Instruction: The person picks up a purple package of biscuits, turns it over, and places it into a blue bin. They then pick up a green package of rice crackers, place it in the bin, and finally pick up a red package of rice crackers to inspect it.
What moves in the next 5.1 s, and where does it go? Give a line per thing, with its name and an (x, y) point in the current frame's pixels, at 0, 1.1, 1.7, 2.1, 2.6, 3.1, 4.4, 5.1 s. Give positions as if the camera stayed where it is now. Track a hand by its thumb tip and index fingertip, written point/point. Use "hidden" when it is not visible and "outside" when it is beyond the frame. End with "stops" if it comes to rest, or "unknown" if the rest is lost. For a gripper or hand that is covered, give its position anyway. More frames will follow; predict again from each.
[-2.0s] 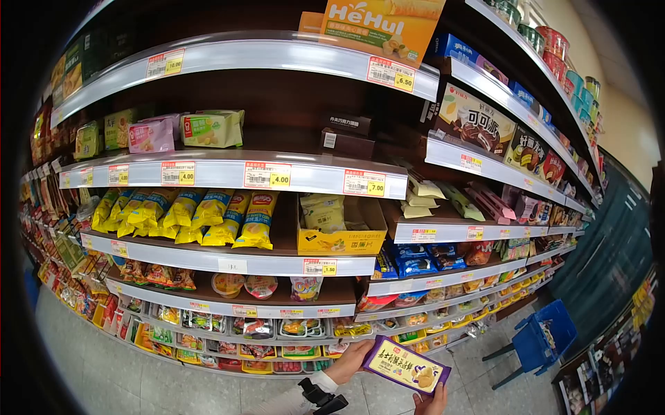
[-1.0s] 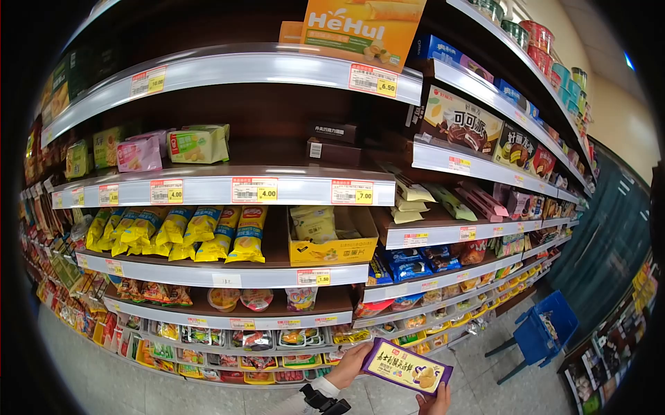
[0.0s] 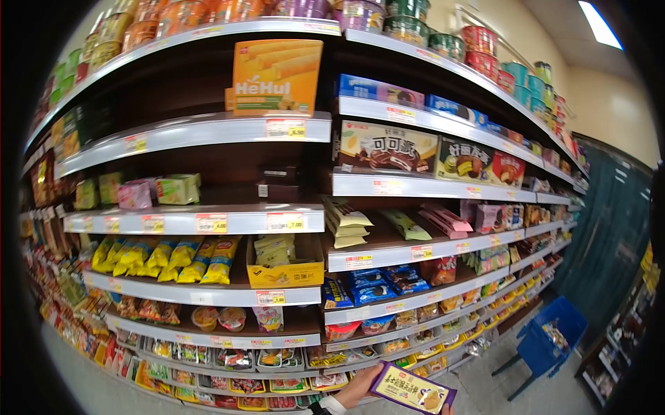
purple and cream biscuit package: (414, 390) (402, 388) (380, 401) (424, 410) (483, 410) (492, 395) (522, 338) (543, 329)
left hand: (380, 365)/(389, 373) (367, 372)/(378, 377) (344, 376)/(354, 379) (394, 385)/(400, 387) (460, 387)/(461, 395) (467, 373)/(469, 381) (506, 318)/(507, 325) (528, 313)/(529, 321)
right hand: (447, 406)/(442, 399) (438, 401)/(434, 393) outside/(411, 411) outside outside (505, 410)/(509, 405) (540, 354)/(536, 352) (559, 337)/(554, 337)

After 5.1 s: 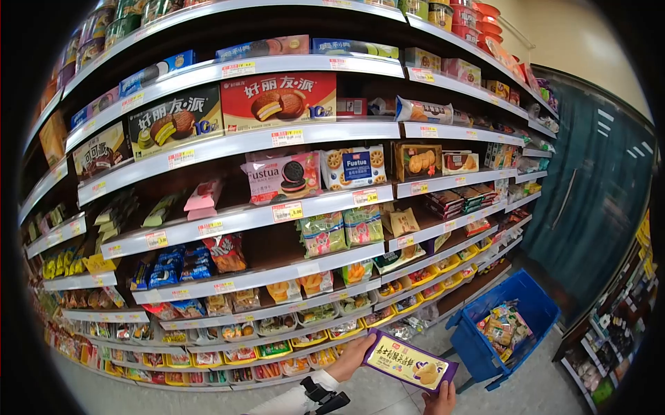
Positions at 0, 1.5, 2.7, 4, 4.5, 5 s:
purple and cream biscuit package: (409, 363) (456, 375) (469, 305) (459, 271) (464, 266) (464, 260)
left hand: (372, 334)/(382, 344) (434, 364)/(432, 364) (449, 295)/(446, 297) (436, 270)/(437, 274) (439, 261)/(439, 264) (438, 254)/(440, 257)

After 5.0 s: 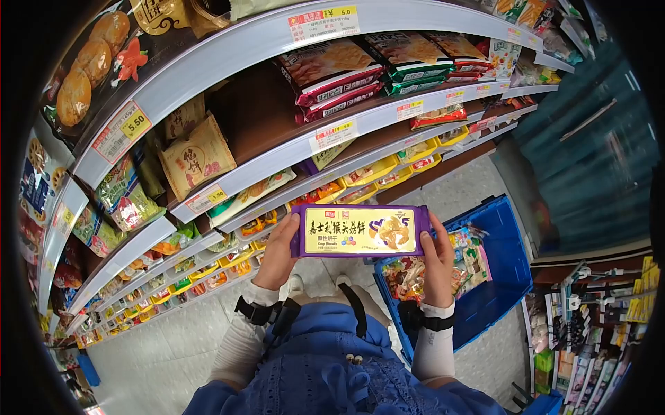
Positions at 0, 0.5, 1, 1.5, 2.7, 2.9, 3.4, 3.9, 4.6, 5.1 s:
purple and cream biscuit package: (361, 230) (349, 225) (351, 235) (357, 240) (359, 251) (359, 257) (368, 259) (357, 255) (408, 265) (407, 269)
left hand: (293, 215)/(308, 210) (284, 212)/(297, 205) (289, 215)/(311, 222) (296, 220)/(317, 235) (315, 272)/(319, 236) (313, 271)/(320, 241) (321, 269)/(328, 242) (315, 251)/(317, 224) (375, 315)/(378, 259) (373, 320)/(378, 262)
right hand: (425, 234)/(428, 214) (416, 226)/(420, 204) (418, 240)/(409, 234) (424, 237)/(415, 232) (408, 261)/(418, 235) (409, 266)/(420, 243) (415, 276)/(427, 255) (403, 282)/(418, 265) (446, 228)/(446, 215) (445, 231)/(445, 219)

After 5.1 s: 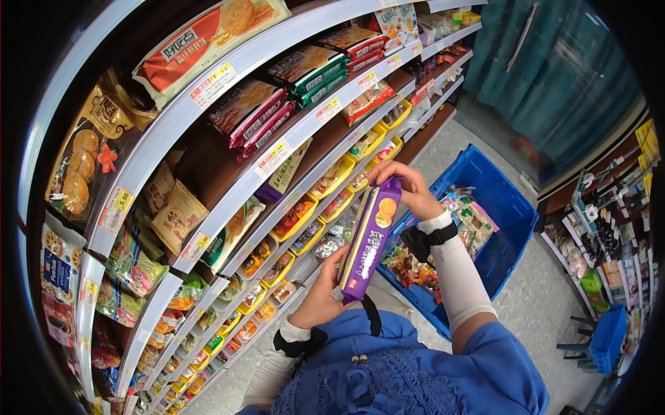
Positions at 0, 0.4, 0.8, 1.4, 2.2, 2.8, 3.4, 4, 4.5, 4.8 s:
purple and cream biscuit package: (370, 241) (373, 241) (372, 236) (369, 235) (337, 209) (309, 178) (300, 173) (298, 173) (301, 165) (301, 166)
left hand: (364, 300)/(346, 246) (366, 298)/(349, 246) (370, 295)/(350, 239) (368, 292)/(346, 236) (319, 251)/(305, 229) (289, 211)/(273, 194) (285, 204)/(268, 192) (280, 200)/(271, 194) (276, 189)/(269, 187) (276, 190)/(265, 187)
right hand: (386, 193)/(383, 183) (391, 194)/(387, 186) (381, 188)/(373, 180) (377, 186)/(369, 178) (371, 181)/(364, 169) (336, 154)/(333, 141) (321, 144)/(316, 132) (323, 141)/(316, 128) (329, 142)/(323, 126) (327, 141)/(322, 125)

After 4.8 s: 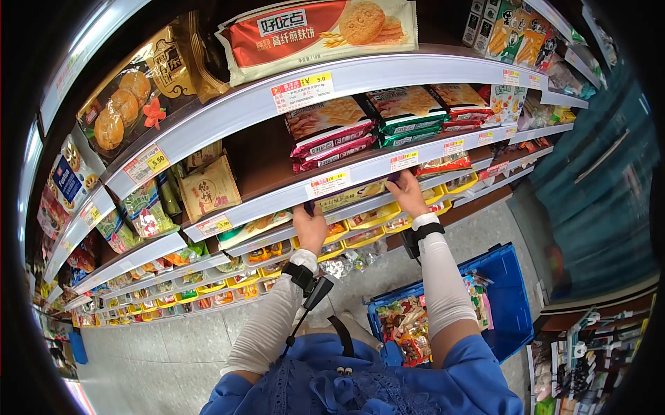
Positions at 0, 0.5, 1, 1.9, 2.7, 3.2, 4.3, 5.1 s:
orange and green rice cracker bag: hidden hidden hidden hidden (434, 337) (434, 337) (449, 321) (443, 322)
left hand: (316, 205)/(308, 196) (314, 208)/(303, 197) (316, 218)/(295, 201) (323, 230)/(304, 210) (360, 361)/(368, 351) (375, 372)/(381, 364) (408, 349)/(410, 336) (429, 330)/(424, 323)
right hand: (387, 184)/(390, 165) (385, 185)/(390, 172) (387, 188)/(394, 175) (389, 221)/(393, 202) (396, 371)/(399, 362) (397, 375)/(400, 365) (445, 339)/(453, 333) (453, 326)/(465, 329)

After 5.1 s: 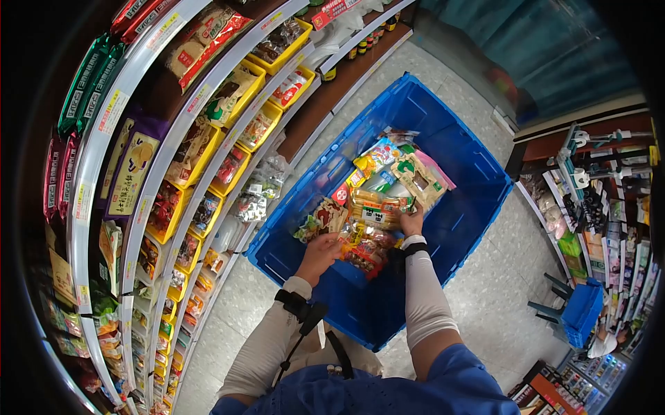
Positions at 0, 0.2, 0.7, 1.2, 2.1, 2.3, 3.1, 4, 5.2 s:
orange and green rice cracker bag: (378, 211) (376, 210) (371, 217) (345, 255) (226, 325) (217, 323) (235, 327) (259, 331) (233, 404)
left hand: (342, 244)/(337, 234) (340, 243)/(336, 234) (336, 243)/(333, 236) (294, 247)/(285, 238) (163, 308)/(178, 308) (160, 306)/(173, 302) (169, 320)/(187, 316) (198, 327)/(219, 321) (187, 397)/(205, 392)
right hand: (394, 211)/(416, 205) (398, 201)/(412, 201) (385, 204)/(393, 209) (392, 261)/(390, 250) (281, 339)/(273, 314) (265, 346)/(256, 323) (298, 324)/(286, 312) (316, 309)/(304, 313) (256, 402)/(253, 398)

